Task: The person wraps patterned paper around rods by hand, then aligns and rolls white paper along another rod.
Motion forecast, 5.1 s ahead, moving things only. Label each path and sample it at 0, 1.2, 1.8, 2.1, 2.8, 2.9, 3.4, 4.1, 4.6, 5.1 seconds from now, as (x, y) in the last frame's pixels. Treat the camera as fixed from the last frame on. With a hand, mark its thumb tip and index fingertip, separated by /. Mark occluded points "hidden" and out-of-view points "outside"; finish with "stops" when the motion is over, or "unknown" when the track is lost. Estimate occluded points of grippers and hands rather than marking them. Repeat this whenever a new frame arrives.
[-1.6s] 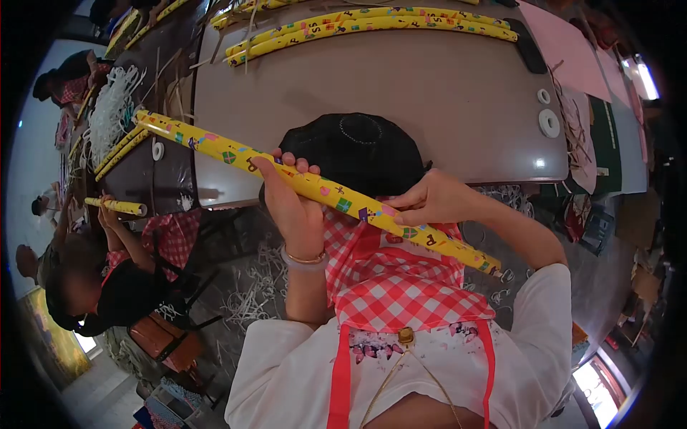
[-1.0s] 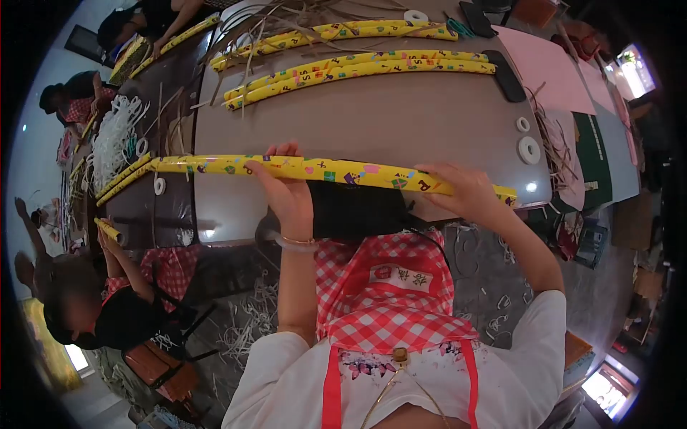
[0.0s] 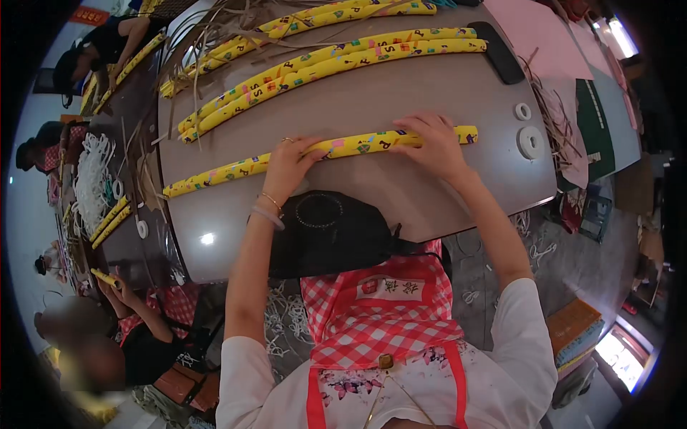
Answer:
rod wrapped in yellow patterned paper: (331, 148) (346, 147) (343, 147) (322, 150) (287, 157) (287, 156) (279, 161) stops
left hand: (321, 152)/(320, 139) (323, 153)/(321, 140) (324, 153)/(322, 139) (322, 152)/(319, 139) (227, 161)/(218, 147) (226, 169)/(218, 158) (271, 168)/(265, 155) stops
right hand: (396, 148)/(399, 123) (435, 138)/(479, 110) (500, 137)/(508, 124) (424, 146)/(425, 133) (380, 144)/(377, 137) unknown

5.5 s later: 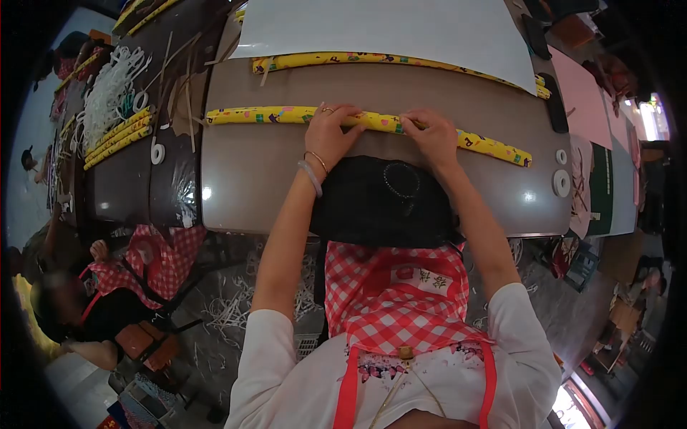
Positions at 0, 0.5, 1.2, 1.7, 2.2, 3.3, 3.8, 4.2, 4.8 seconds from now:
left hand: (362, 126)/(357, 113) (393, 124)/(391, 115) stops

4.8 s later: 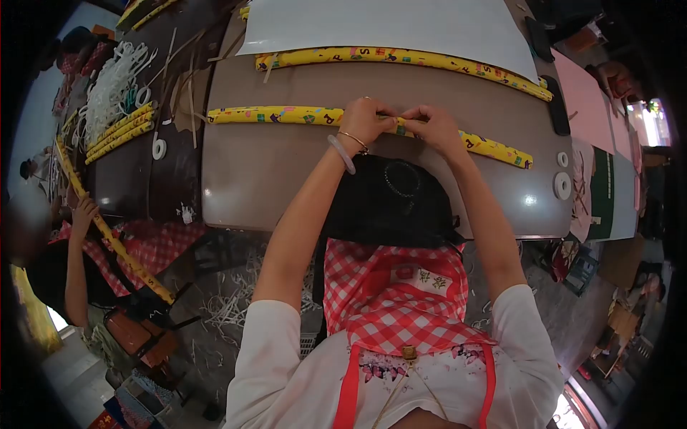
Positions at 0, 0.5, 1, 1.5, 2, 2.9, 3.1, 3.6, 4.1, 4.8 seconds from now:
left hand: (395, 121)/(392, 114) (395, 121)/(392, 114) (394, 121)/(391, 114) (389, 120)/(393, 113) (400, 124)/(393, 116) (273, 145)/(272, 131) (288, 145)/(284, 133) (323, 123)/(278, 99) (255, 119)/(224, 114) (272, 118)/(258, 108)
right hand: (404, 123)/(406, 117) (405, 121)/(406, 117) (406, 124)/(406, 118) (415, 121)/(408, 116) (422, 119)/(411, 107) (411, 124)/(410, 112) (404, 124)/(406, 117) (402, 121)/(407, 121) (401, 124)/(405, 123) (407, 126)/(410, 124)

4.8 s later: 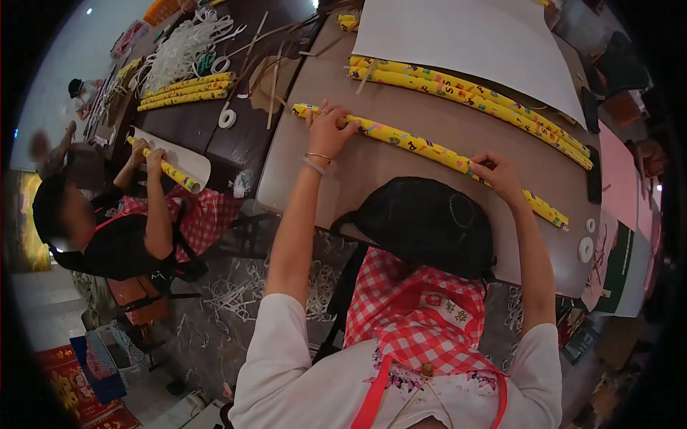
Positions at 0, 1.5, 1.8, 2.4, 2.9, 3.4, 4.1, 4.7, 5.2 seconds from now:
rod wrapped in yellow patterned paper: (440, 154) (429, 157) (429, 157) (429, 157) (437, 161) (448, 163) (406, 218) (414, 231) (429, 255)
left hand: (358, 124)/(346, 111) (362, 129)/(361, 125) (362, 129)/(361, 125) (362, 127)/(360, 124) (363, 129)/(361, 126) (357, 134)/(354, 121) (339, 225)/(335, 190) (318, 244)/(318, 207) (296, 250)/(322, 202)
right hand: (473, 166)/(475, 165) (378, 131)/(388, 134) (377, 130)/(391, 136) (378, 131)/(389, 135) (377, 133)/(393, 138) (406, 159)/(409, 136) (411, 238)/(418, 201) (484, 247)/(494, 213) (490, 278)/(498, 253)

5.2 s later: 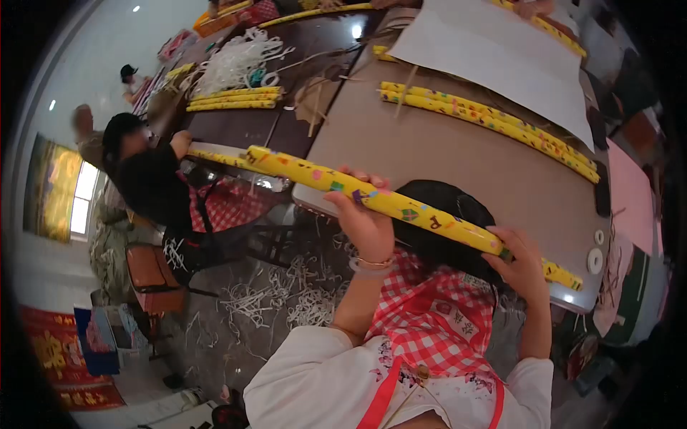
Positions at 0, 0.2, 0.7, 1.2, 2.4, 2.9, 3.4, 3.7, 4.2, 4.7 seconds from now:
rod wrapped in yellow patterned paper: (429, 219) (433, 224) (450, 236) (497, 180) (455, 274) (452, 281) (455, 284) (453, 286) (456, 285) (458, 289)
left hand: (324, 198)/(348, 168) (339, 197)/(366, 168) (350, 190)/(386, 170) (477, 218)/(483, 185) (474, 251)/(476, 262) (465, 263)/(467, 273) (465, 270)/(466, 279) (460, 276)/(463, 279) (456, 279)/(459, 286) (454, 285)/(457, 291)
right hand: (489, 257)/(494, 230) (489, 269)/(497, 243) (478, 275)/(487, 251) (488, 228)/(506, 196) (504, 253)/(502, 232) (492, 254)/(494, 239) (500, 251)/(498, 239) (497, 253)/(495, 244) (526, 243)/(519, 231) (548, 235)/(540, 224)

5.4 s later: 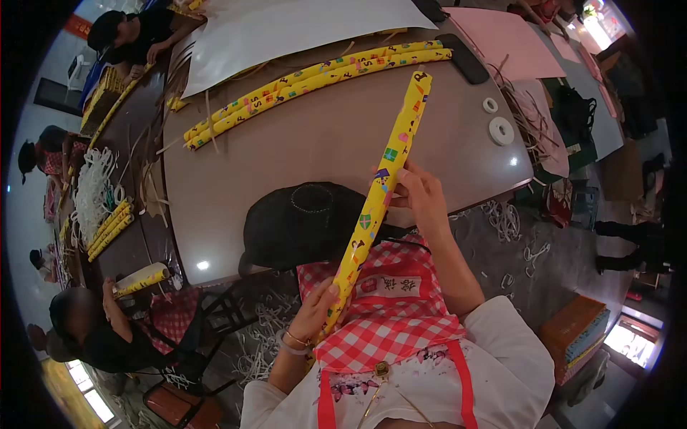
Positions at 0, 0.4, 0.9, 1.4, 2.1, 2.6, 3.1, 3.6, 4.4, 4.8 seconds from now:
rod wrapped in yellow patterned paper: (340, 290) (339, 294) (337, 295) (342, 279) (329, 276) (326, 295) (326, 287) stops
left hand: (335, 286)/(349, 284) (335, 286)/(344, 283) (335, 288)/(341, 280) (333, 288)/(343, 275) (345, 211)/(348, 198) (345, 212)/(346, 215) (336, 210)/(345, 218) (340, 212)/(347, 221) stops
right hand: (401, 172)/(385, 161) (393, 174)/(378, 168) (391, 179)/(376, 173) (394, 166)/(378, 166) (369, 180)/(359, 164) (360, 184)/(352, 178) (354, 184)/(347, 178) (352, 195)/(359, 155) (351, 198)/(352, 163) (350, 197)/(349, 168)

